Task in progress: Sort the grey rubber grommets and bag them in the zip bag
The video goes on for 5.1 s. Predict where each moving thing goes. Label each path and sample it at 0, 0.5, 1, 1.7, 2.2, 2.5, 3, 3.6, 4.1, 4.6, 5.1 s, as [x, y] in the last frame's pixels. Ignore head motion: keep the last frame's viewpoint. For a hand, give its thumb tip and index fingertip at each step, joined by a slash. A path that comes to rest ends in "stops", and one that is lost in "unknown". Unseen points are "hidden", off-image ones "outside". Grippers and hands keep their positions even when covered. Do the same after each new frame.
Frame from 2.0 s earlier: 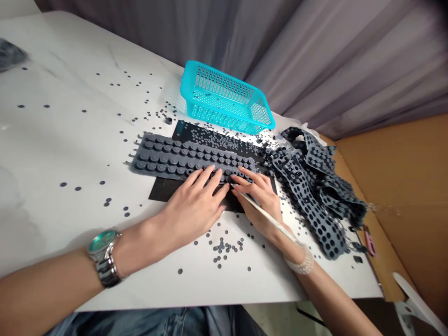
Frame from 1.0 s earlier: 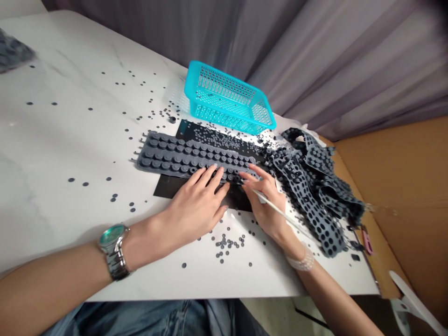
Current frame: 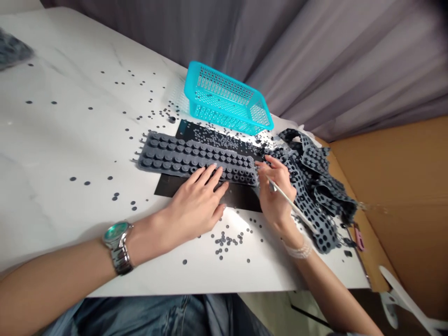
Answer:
thin white stick tool: [290, 203] [278, 231] [269, 216] [253, 224] [290, 199] [288, 215] [278, 224] [262, 226] [275, 202] [265, 208] [283, 186]
left hand: [225, 201]/[227, 182] [225, 193]/[225, 200] [227, 198]/[227, 183] [226, 198]/[227, 183] [226, 197]/[228, 181] [229, 191]/[231, 187] [227, 189]/[227, 181] [226, 197]/[226, 181] stops
right hand: [262, 174]/[258, 176] [238, 209]/[234, 203] [239, 189]/[236, 189] [235, 192]/[229, 194] [254, 178]/[251, 179] [239, 198]/[237, 198] [243, 193]/[240, 192] [235, 189]/[232, 190] [252, 172]/[249, 172] [235, 179]/[232, 180] [255, 162]/[252, 164]

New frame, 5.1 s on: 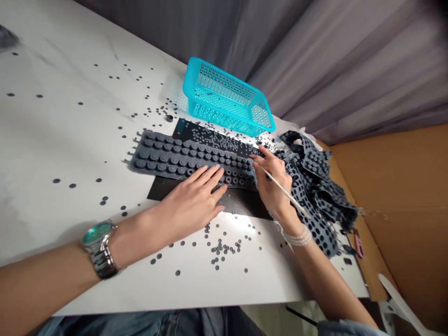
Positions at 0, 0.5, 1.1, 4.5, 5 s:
thin white stick tool: [284, 191] [257, 207] [278, 203] hidden hidden
right hand: [256, 165]/[253, 168] [228, 181]/[224, 182] [241, 179]/[238, 179] unknown

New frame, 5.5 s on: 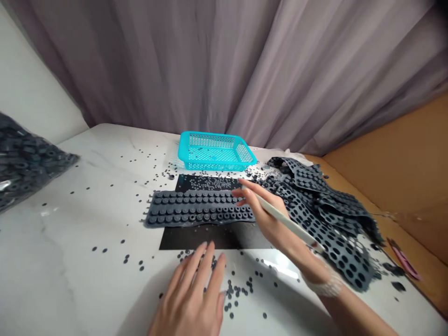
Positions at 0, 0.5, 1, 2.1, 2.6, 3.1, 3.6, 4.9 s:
thin white stick tool: [281, 217] [251, 238] [249, 249] [248, 237] [256, 228] [247, 245] [258, 237] [259, 252]
left hand: [217, 283]/[225, 253] [224, 253]/[219, 226] [225, 255]/[219, 227] stops
right hand: [250, 191]/[242, 180] [225, 219]/[219, 217] [219, 223]/[216, 222] [221, 220]/[214, 218] [228, 209]/[222, 207] [219, 222]/[214, 219] [230, 217]/[225, 215] [228, 227]/[222, 224]

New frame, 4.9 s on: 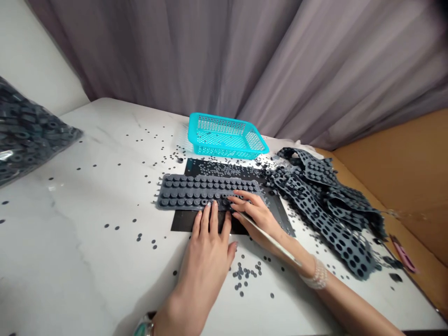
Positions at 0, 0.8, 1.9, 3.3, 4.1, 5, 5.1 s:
thin white stick tool: [270, 238] [266, 229] [250, 228] [259, 229] [248, 223] [261, 207] [253, 225]
left hand: [233, 239]/[228, 214] [233, 238]/[228, 211] [236, 239]/[228, 211] [229, 241]/[224, 214] [226, 240]/[220, 215] stops
right hand: [238, 212]/[232, 209] [247, 196]/[241, 194] [230, 194]/[223, 195] [239, 197]/[233, 196] [219, 205]/[214, 203] [232, 191]/[227, 189] [223, 207]/[217, 205]

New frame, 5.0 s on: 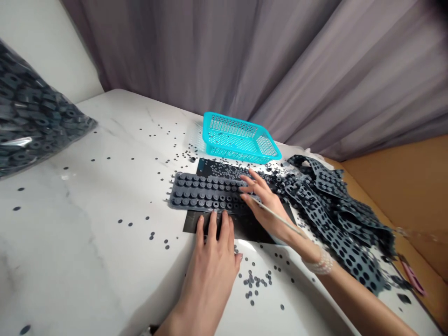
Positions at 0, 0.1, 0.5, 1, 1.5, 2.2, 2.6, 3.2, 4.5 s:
thin white stick tool: [277, 216] [268, 233] [268, 243] [269, 233] [256, 228] [273, 210] [249, 222] [248, 229] [253, 224]
right hand: [246, 195]/[240, 193] [237, 211]/[229, 209] [234, 217]/[226, 215] [249, 199]/[242, 196] [227, 208]/[220, 204] [245, 186]/[240, 183] [219, 206]/[213, 204] [219, 201]/[213, 199] [223, 200]/[214, 199]

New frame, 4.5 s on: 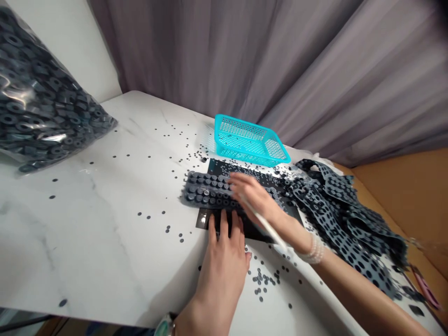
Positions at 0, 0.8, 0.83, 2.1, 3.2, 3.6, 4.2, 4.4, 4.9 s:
thin white stick tool: [265, 223] [255, 217] [255, 217] [251, 230] [242, 218] [248, 197] [247, 227] [245, 222] [246, 209]
right hand: [235, 199]/[226, 197] [224, 202]/[216, 199] [223, 202]/[216, 200] [221, 210]/[215, 208] [212, 199]/[207, 197] [221, 179]/[216, 178] [215, 211]/[208, 209] [216, 198]/[207, 196] [214, 196]/[208, 194]

